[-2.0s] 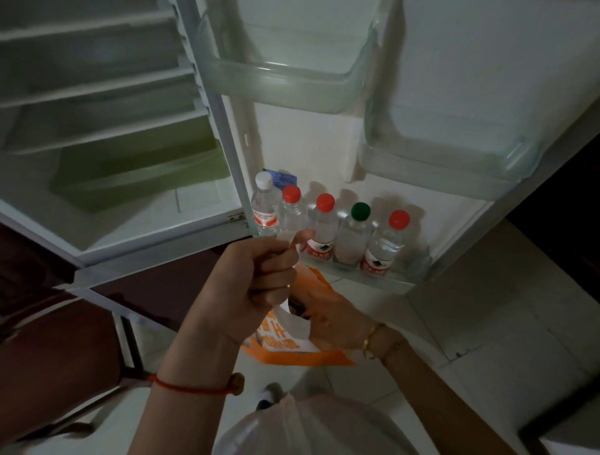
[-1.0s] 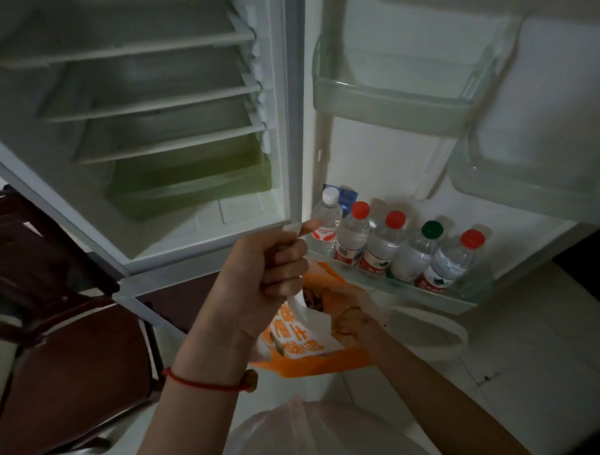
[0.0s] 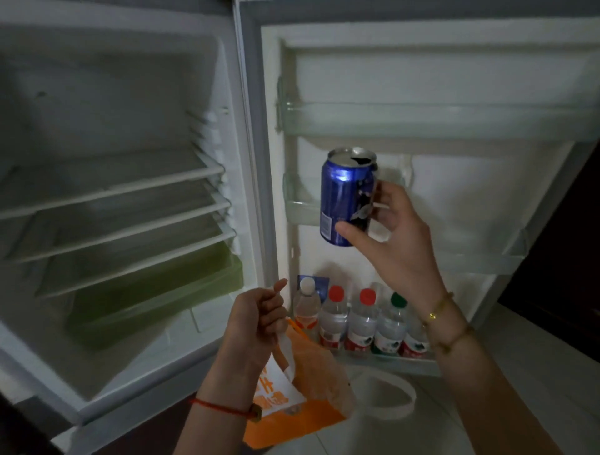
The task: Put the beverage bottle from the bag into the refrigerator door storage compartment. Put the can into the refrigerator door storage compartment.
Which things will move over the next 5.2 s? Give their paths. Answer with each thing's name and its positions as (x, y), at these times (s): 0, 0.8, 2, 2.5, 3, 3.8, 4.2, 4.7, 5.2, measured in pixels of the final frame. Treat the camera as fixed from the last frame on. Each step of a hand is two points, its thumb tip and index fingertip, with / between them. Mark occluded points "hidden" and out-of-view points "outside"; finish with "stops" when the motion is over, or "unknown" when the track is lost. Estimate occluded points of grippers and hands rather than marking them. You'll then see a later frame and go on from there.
blue Pepsi can: (348, 197) (322, 172) (304, 179) stops
orange and white tote bag: (298, 389) (298, 379) (282, 401) (263, 435) outside outside outside outside outside
left hand: (276, 296)/(288, 283) (268, 298)/(282, 283) (252, 322)/(265, 306) (226, 369)/(239, 349) outside/(181, 438) outside outside unknown
right hand: (339, 226)/(364, 185) (317, 204)/(333, 165) (326, 203)/(332, 188) (298, 308)/(297, 303) (316, 437)/(321, 432) outside outside outside (35, 430)/(37, 415)

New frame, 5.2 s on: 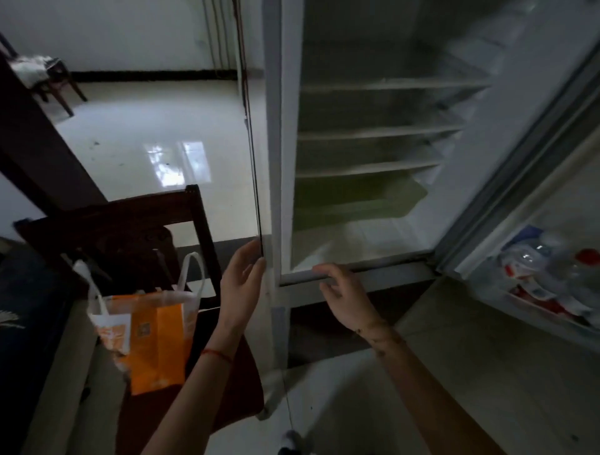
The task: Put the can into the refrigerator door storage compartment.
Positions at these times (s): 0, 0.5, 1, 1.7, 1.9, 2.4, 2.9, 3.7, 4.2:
refrigerator door: (548, 244) (548, 244) (548, 244) (548, 244) (548, 244) outside outside outside outside
left hand: (263, 260)/(260, 240) (385, 267)/(387, 245) (596, 324)/(594, 292) outside outside outside outside outside outside
right hand: (320, 283)/(314, 272) (447, 295)/(440, 271) outside outside outside outside outside outside outside

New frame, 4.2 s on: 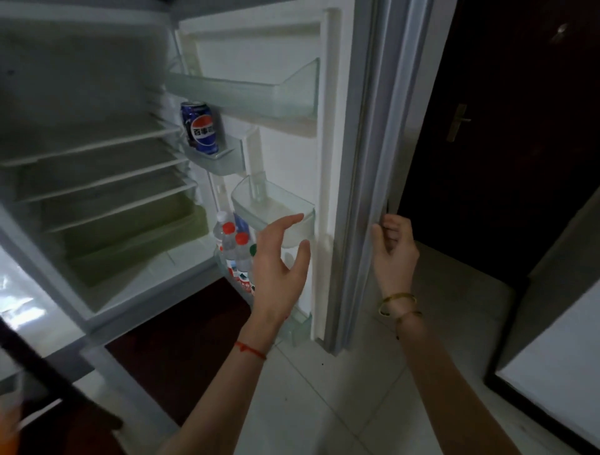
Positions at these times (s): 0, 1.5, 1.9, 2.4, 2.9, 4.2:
refrigerator door: (281, 174) (127, 174) (118, 153) (108, 141) (103, 144) (113, 140)
left hand: (305, 242)/(300, 219) (13, 296)/outside outside outside outside outside
right hand: (377, 226)/(382, 219) (34, 269)/(31, 228) outside outside outside outside

